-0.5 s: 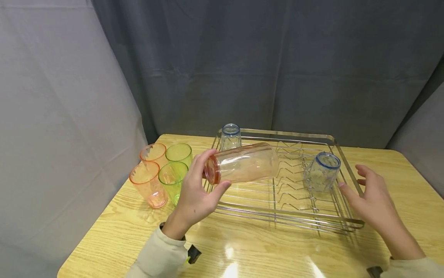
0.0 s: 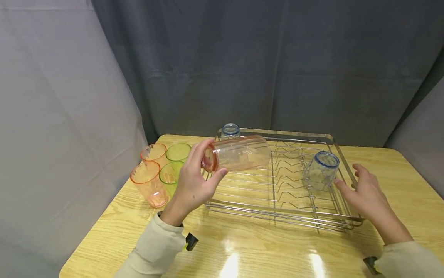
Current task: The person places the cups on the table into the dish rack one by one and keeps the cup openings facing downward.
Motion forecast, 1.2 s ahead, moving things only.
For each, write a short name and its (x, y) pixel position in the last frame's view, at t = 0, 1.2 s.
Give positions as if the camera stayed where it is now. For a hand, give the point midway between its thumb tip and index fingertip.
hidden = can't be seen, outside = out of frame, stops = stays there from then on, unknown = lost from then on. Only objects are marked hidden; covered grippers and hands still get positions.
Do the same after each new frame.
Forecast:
pink translucent cup: (236, 154) (253, 150)
left hand: (228, 154) (251, 142)

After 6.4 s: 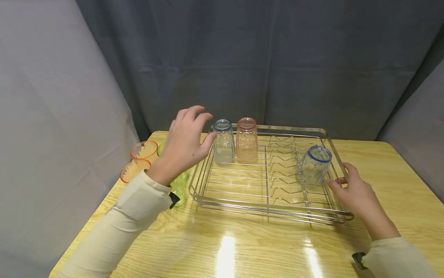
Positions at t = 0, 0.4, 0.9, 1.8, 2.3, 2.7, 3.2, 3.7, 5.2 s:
green translucent cup: (180, 186) (180, 186) (180, 186) (180, 186) (180, 186) (174, 184) (174, 184) (177, 188) (173, 200)
left hand: (219, 127) (192, 146) (172, 157) (184, 168) (186, 170) (189, 171) (190, 173) (194, 177) (193, 179)

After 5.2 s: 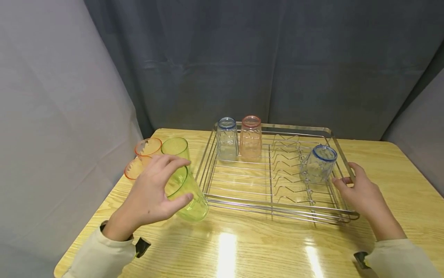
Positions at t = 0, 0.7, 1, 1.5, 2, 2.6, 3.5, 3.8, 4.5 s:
green translucent cup: (187, 195) (217, 199) (223, 201) (228, 201) (240, 198) (247, 200) (259, 192) (262, 194) (284, 186)
left hand: (198, 177) (221, 185) (227, 188) (232, 187) (241, 185) (243, 186) (240, 178) (241, 180) (217, 166)
right hand: (346, 167) (346, 167) (346, 167) (344, 167) (321, 178) (280, 204) (289, 193) (287, 197) (308, 188)

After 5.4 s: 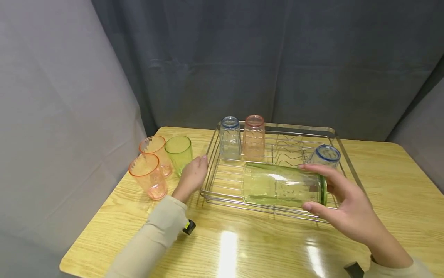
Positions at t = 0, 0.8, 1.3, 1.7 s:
green translucent cup: (284, 186) (280, 168) (277, 164) (269, 159)
right hand: (309, 185) (295, 164) (285, 157) (276, 151)

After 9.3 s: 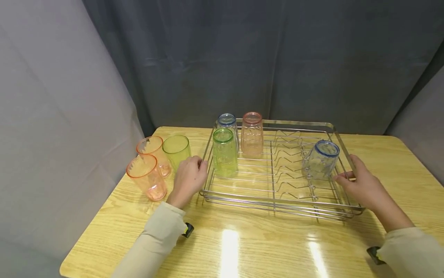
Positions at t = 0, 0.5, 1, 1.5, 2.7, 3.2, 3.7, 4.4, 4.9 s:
left hand: (212, 163) (188, 157) (166, 153) (170, 153) (166, 154) (161, 151) (156, 156) stops

